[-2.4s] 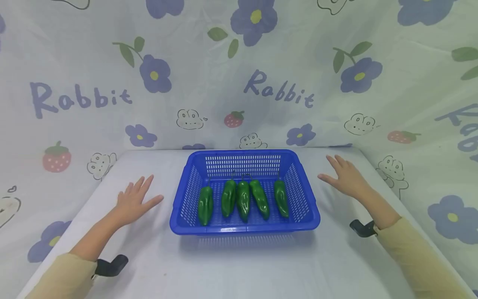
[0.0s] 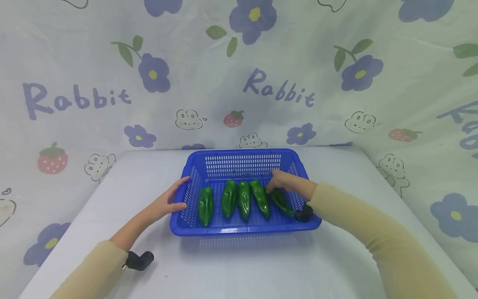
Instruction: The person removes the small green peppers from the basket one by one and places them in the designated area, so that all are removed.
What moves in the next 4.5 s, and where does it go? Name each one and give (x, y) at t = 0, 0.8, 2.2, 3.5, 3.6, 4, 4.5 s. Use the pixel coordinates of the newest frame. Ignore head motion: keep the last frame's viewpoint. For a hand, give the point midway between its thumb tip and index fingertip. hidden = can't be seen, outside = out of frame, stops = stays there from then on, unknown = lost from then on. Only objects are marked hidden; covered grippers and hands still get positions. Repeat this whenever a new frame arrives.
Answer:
green pepper: (281, 201) (281, 203) (282, 172) (315, 165) (315, 168) (317, 175) (318, 178)
right hand: (261, 183) (262, 192) (268, 156) (304, 150) (304, 153) (308, 161) (309, 165)

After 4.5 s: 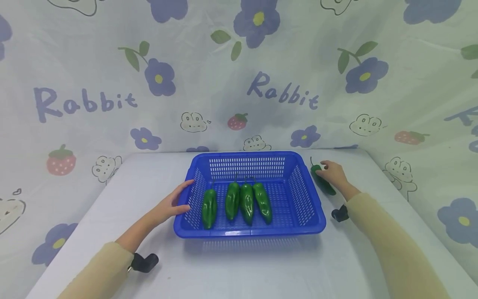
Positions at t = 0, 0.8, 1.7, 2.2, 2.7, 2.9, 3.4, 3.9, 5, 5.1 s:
green pepper: (263, 202) (263, 202) (263, 202) (264, 203) (263, 204) (263, 204) (263, 199) (267, 189) (293, 165) (295, 163)
right hand: (314, 168) (300, 143) (252, 173) (248, 188) (247, 193) (246, 194) (248, 187) (252, 177) (280, 150) (283, 149)

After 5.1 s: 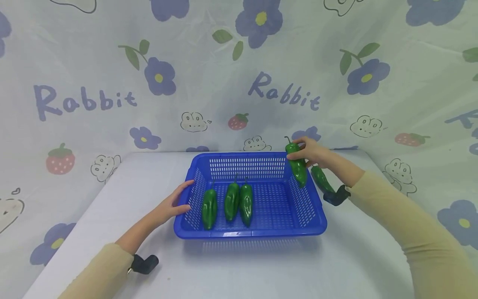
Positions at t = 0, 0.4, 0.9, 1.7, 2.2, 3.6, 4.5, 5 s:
green pepper: (297, 164) (308, 161) (325, 158) (339, 166) (336, 174) (331, 177) stops
right hand: (284, 150) (295, 145) (312, 143) (328, 152) (325, 161) (295, 147) (258, 164) (245, 179)

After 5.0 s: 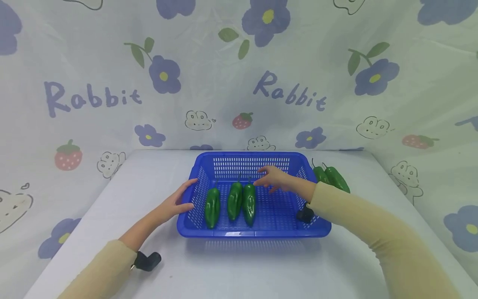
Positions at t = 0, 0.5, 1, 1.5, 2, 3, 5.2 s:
green pepper: (249, 203) (249, 204) (248, 204) (250, 206) (253, 204) (267, 177) (347, 164)
right hand: (248, 178) (240, 189) (237, 191) (236, 194) (240, 191) (257, 162) (340, 147)

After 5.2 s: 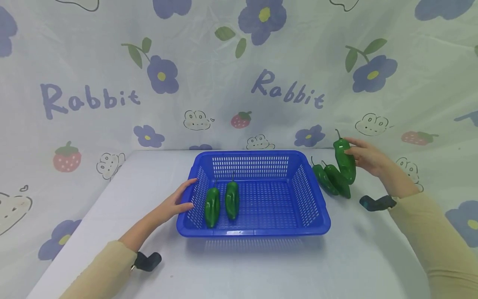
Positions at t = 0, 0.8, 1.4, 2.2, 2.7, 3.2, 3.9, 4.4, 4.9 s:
green pepper: (345, 161) (353, 166) (353, 175) (350, 182) (346, 180) stops
right hand: (338, 144) (348, 151) (348, 161) (345, 169) (345, 155) (323, 139) (263, 147) (236, 170) (225, 184)

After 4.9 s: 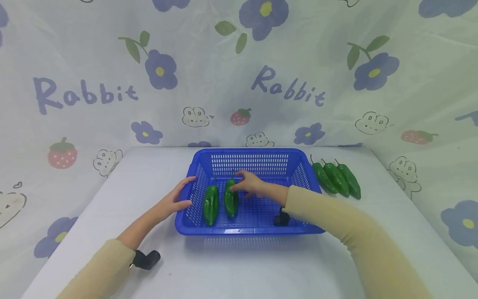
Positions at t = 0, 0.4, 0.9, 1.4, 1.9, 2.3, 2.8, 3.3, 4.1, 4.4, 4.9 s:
green pepper: (231, 199) (231, 199) (231, 199) (232, 200) (234, 193) (248, 178) (281, 163) (313, 162) (356, 163) (365, 163) (370, 166)
right hand: (225, 182) (222, 186) (220, 189) (220, 190) (222, 182) (236, 164) (272, 148) (305, 144) (354, 146) (364, 147) (370, 150)

